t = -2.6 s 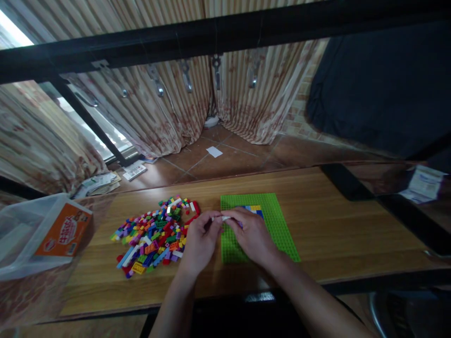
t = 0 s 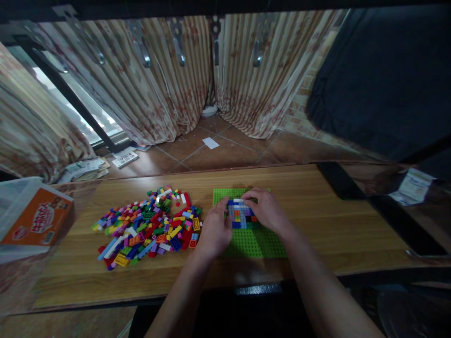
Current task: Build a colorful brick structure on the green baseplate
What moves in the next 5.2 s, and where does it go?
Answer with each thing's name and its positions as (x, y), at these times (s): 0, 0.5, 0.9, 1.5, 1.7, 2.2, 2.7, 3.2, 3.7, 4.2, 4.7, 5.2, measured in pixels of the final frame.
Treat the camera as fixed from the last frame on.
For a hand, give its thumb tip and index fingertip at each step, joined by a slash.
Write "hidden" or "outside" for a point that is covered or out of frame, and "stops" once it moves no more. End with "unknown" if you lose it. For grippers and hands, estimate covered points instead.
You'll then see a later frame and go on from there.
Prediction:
long white brick: (239, 201) (240, 200) (243, 201) (241, 202) (242, 202) (241, 202) (242, 203) (236, 204) (234, 207) (232, 207) (231, 205) (230, 202)
long white brick: (113, 248) (113, 248) (113, 248) (113, 248) (113, 248) (113, 248) (113, 248) (113, 248) (116, 250) (117, 244) (121, 234) (126, 225)
long light blue brick: (107, 250) (107, 250) (107, 250) (107, 250) (107, 250) (107, 250) (107, 250) (107, 250) (112, 250) (117, 241) (123, 230) (132, 219)
left hand: (230, 217)/(230, 198) (228, 219)/(236, 200) (227, 217)/(233, 200) (227, 215)/(233, 199) (227, 216)/(233, 200) (228, 218)/(234, 201) (234, 223)/(231, 202) (208, 215)/(213, 203) (109, 270)/(109, 260) (114, 255)/(117, 248) (120, 237)/(126, 238) (123, 224)/(129, 230)
right hand: (245, 200)/(241, 202) (245, 200)/(239, 203) (255, 193)/(248, 188) (249, 200)/(245, 203) (249, 200)/(245, 203) (248, 201)/(245, 204) (245, 203)/(244, 205) (238, 204)/(239, 201) (233, 200)/(233, 197) (232, 199)/(231, 198) (232, 198)/(228, 199) (227, 200)/(224, 200)

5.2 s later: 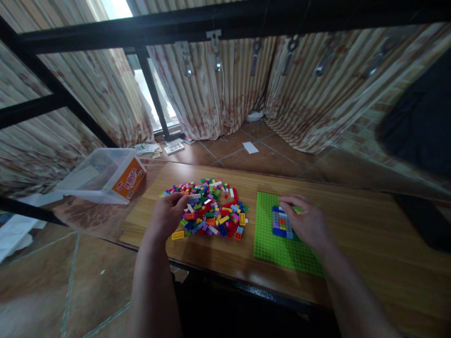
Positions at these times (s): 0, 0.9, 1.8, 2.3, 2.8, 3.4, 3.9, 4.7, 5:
long white brick: (283, 207) (288, 199) (287, 209) stops
long white brick: (190, 199) (222, 199) (284, 213) (284, 212) stops
long light blue brick: (194, 196) (226, 198) stops
left hand: (190, 197)/(191, 205) (224, 200)/(225, 198) (277, 220)/(276, 207) (276, 219)/(277, 206) (277, 219)/(276, 206) (275, 225)/(280, 207) (278, 222)/(275, 204) (262, 211)/(265, 208) (223, 194)/(227, 195)
right hand: (282, 203)/(276, 203) (295, 203)/(290, 201) (297, 212)/(293, 212) (296, 212)/(294, 211) (296, 209)/(294, 209) (294, 209)/(292, 209) (309, 203)/(300, 207) (302, 206)/(298, 208) (299, 205)/(294, 208)

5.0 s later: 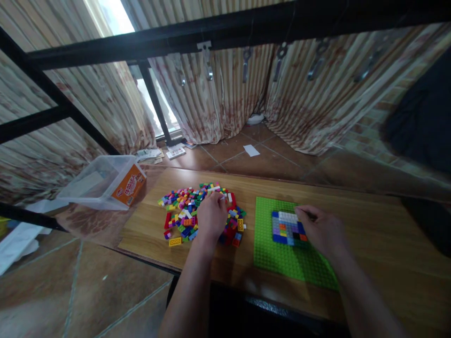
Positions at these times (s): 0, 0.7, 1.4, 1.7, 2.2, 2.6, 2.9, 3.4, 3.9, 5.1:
long red brick: (233, 199) (233, 195) (261, 203) (279, 210) (283, 212) (271, 210) (276, 212) (277, 213) (278, 216) (277, 218)
short white brick: (230, 197) (245, 199) (266, 202) (285, 208) (294, 212) (328, 203) (325, 206) (322, 208) (321, 210) (305, 212)
left hand: (221, 199)/(225, 200) (234, 199)/(229, 198) (264, 207)/(262, 206) (284, 214)/(283, 212) (290, 218)/(285, 217) (274, 216)/(273, 220) (277, 216)/(275, 216) (285, 217)/(277, 210) (275, 213)/(279, 209) (275, 214)/(280, 211)
right hand: (298, 210)/(294, 212) (309, 209)/(302, 211) (294, 207)/(286, 203) (285, 208)/(282, 207) (297, 212)/(291, 211) (331, 200)/(330, 205) (326, 202)/(325, 204) (323, 205)/(319, 200) (321, 206)/(316, 202) (305, 211)/(301, 207)

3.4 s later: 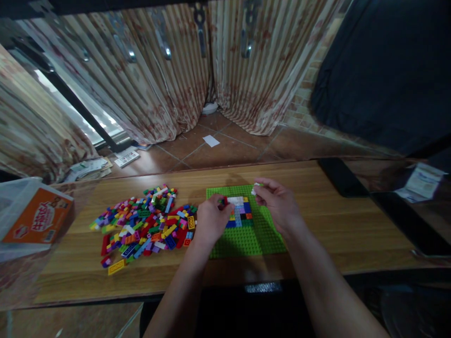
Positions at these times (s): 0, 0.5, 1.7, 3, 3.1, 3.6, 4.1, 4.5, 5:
short white brick: (255, 189) (254, 191) (242, 196) (235, 202) (229, 205) (197, 217) (196, 225) (196, 222) (194, 218)
wide yellow brick: (191, 225) (191, 225) (191, 225) (191, 225) (191, 225) (191, 225) (191, 225) (190, 223) (210, 207)
left hand: (231, 205)/(226, 199) (222, 203)/(227, 197) (223, 204)/(229, 199) (215, 217)/(220, 206) (215, 217)/(221, 207) (161, 205)/(165, 198) (151, 207)/(156, 201) (153, 207)/(157, 199) (173, 207)/(177, 200)
right hand: (253, 186)/(253, 181) (252, 188)/(251, 184) (240, 196)/(240, 192) (235, 200)/(236, 202) (233, 200)/(234, 201) (199, 218)/(195, 219) (196, 231)/(188, 225) (191, 230)/(186, 222) (208, 216)/(209, 207)

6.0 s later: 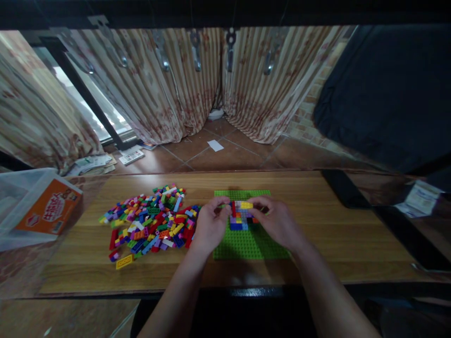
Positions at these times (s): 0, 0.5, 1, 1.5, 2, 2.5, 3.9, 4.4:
left hand: (231, 208)/(232, 203) (230, 211)/(234, 203) (230, 215)/(236, 206) (232, 225)/(237, 207) (233, 226)/(236, 208) (228, 222)/(232, 203) (175, 207)/(174, 208) (174, 208)/(173, 205)
right hand: (250, 209)/(244, 206) (245, 213)/(241, 207) (246, 205)/(245, 199) (243, 204)/(244, 199) (244, 205)/(242, 201) (257, 193)/(252, 192) (239, 203)/(234, 204) (239, 203)/(232, 204)

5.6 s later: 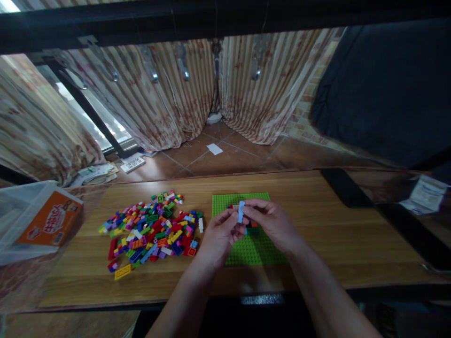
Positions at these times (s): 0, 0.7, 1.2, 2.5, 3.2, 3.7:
long light blue brick: (241, 211) (252, 211) (251, 213) (247, 215) stops
left hand: (243, 214)/(243, 217) (227, 216)/(227, 207) (230, 222)/(231, 209) (231, 225)/(234, 215) (201, 212)/(206, 204) (160, 211)/(167, 212)
right hand: (241, 209)/(237, 208) (251, 207)/(251, 205) (251, 204)/(248, 206) (247, 215)/(250, 208) (254, 194)/(254, 195) (193, 259)/(188, 255)

